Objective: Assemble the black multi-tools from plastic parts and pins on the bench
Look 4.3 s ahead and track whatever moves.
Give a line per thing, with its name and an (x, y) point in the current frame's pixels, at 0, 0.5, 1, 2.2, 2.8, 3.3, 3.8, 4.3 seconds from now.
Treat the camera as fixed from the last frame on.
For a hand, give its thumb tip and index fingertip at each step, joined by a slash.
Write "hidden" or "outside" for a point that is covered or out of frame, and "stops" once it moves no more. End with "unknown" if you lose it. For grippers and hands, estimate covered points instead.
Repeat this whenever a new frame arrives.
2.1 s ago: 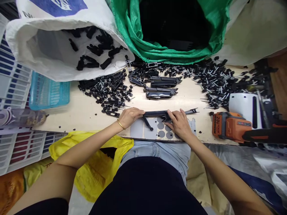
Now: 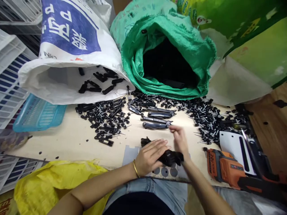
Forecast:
black hinged multi-tool assembly: (165, 155) (158, 129) (154, 131) stops
black plastic tool body: hidden hidden (194, 88) (176, 158) (171, 158) (165, 154) (162, 152) (161, 153)
short black plastic link: hidden hidden hidden (130, 158) (126, 156) (149, 147) (155, 151) (153, 151)
left hand: (167, 163)/(171, 146) (163, 140)/(167, 126) (144, 128)/(147, 118) (138, 153)/(143, 147) (128, 148)/(136, 136) (145, 153)/(149, 143) (155, 156)/(157, 149) (156, 153)/(155, 147)

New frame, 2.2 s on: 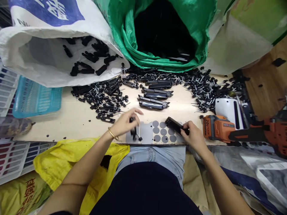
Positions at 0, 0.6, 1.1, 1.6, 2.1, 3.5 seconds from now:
black plastic tool body: (176, 126) (171, 126) (166, 124) (162, 124) stops
short black plastic link: (133, 127) (130, 128) (150, 120) (156, 123) (155, 123) (155, 121)
left hand: (141, 122)/(144, 117) (130, 121)/(137, 110) (147, 125)/(150, 116) (156, 127)/(158, 121) (157, 124)/(156, 120) (156, 122)/(156, 117)
right hand: (181, 130)/(184, 129) (175, 133)/(174, 127) (164, 126)/(164, 122) (162, 126)/(162, 119) (162, 127)/(161, 120) (161, 127)/(159, 117)

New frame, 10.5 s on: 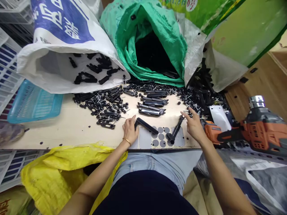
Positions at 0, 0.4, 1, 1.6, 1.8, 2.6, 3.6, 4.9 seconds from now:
black plastic tool body: (148, 126) (150, 127) (157, 138) (157, 140) (158, 139) (154, 131) (154, 127) (150, 124)
short black plastic link: (136, 124) (137, 122) (161, 165) hidden hidden hidden hidden (139, 132)
black forked plastic arm: (176, 130) (173, 127) (171, 118) (173, 124) (173, 125) (173, 131) stops
left hand: (136, 126)/(136, 116) (151, 130)/(153, 128) (159, 140)/(159, 135) (155, 145)/(156, 137) (155, 144)/(157, 137) (150, 129)/(153, 128) (151, 127)/(157, 122) (133, 121)/(137, 120)
right hand: (189, 122)/(183, 115) (170, 131)/(175, 136) (165, 123)/(163, 126) (165, 126)/(164, 131) (165, 127)/(165, 131) (159, 134)/(157, 127) (186, 105)/(186, 102) (161, 126)/(160, 125)

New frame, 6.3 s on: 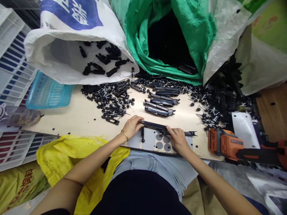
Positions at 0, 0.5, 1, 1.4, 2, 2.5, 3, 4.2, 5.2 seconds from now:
black plastic tool body: (155, 126) (155, 124) (155, 123) (158, 128) (149, 149) (156, 157) (163, 156) (162, 115) (160, 115)
short black plastic link: (143, 134) (142, 128) (142, 131) (142, 135) (125, 132) hidden hidden hidden hidden
black forked plastic arm: (182, 133) (179, 133) (179, 131) (179, 138) (157, 155) (167, 162) (175, 157) (166, 112) (162, 112)
left hand: (142, 125)/(144, 119) (142, 135)/(140, 121) (140, 129)/(142, 119) (141, 142)/(154, 122) (141, 150)/(150, 140) (163, 173)/(158, 164) (176, 165)/(173, 137) (174, 123)/(177, 104) (147, 132)/(146, 126)
right hand: (170, 136)/(166, 126) (151, 127)/(142, 119) (151, 126)/(142, 119) (170, 137)/(171, 134) (156, 163)/(162, 156) (165, 168)/(172, 172) (156, 134)/(148, 127) (187, 65)/(195, 63) (168, 140)/(171, 137)

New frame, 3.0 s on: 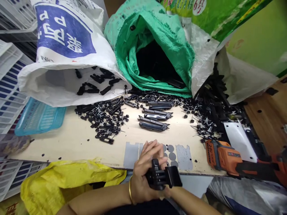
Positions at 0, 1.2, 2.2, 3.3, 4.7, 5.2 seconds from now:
black plastic tool body: (161, 176) (156, 129) stops
black forked plastic arm: (173, 176) (160, 125) (156, 125) stops
black plastic tool body: hidden hidden (161, 151) (154, 147) stops
short black plastic link: hidden hidden (139, 144) (147, 144) (150, 145) (150, 145)
left hand: (172, 190)/(167, 155) (169, 138)/(169, 119) (143, 148)/(141, 142) (148, 145)/(149, 139) (151, 143)/(153, 138) (151, 144)/(152, 139)
right hand: (150, 152)/(142, 144) (175, 79)/(182, 77) (165, 156)/(167, 152) (154, 149)/(151, 139) stops

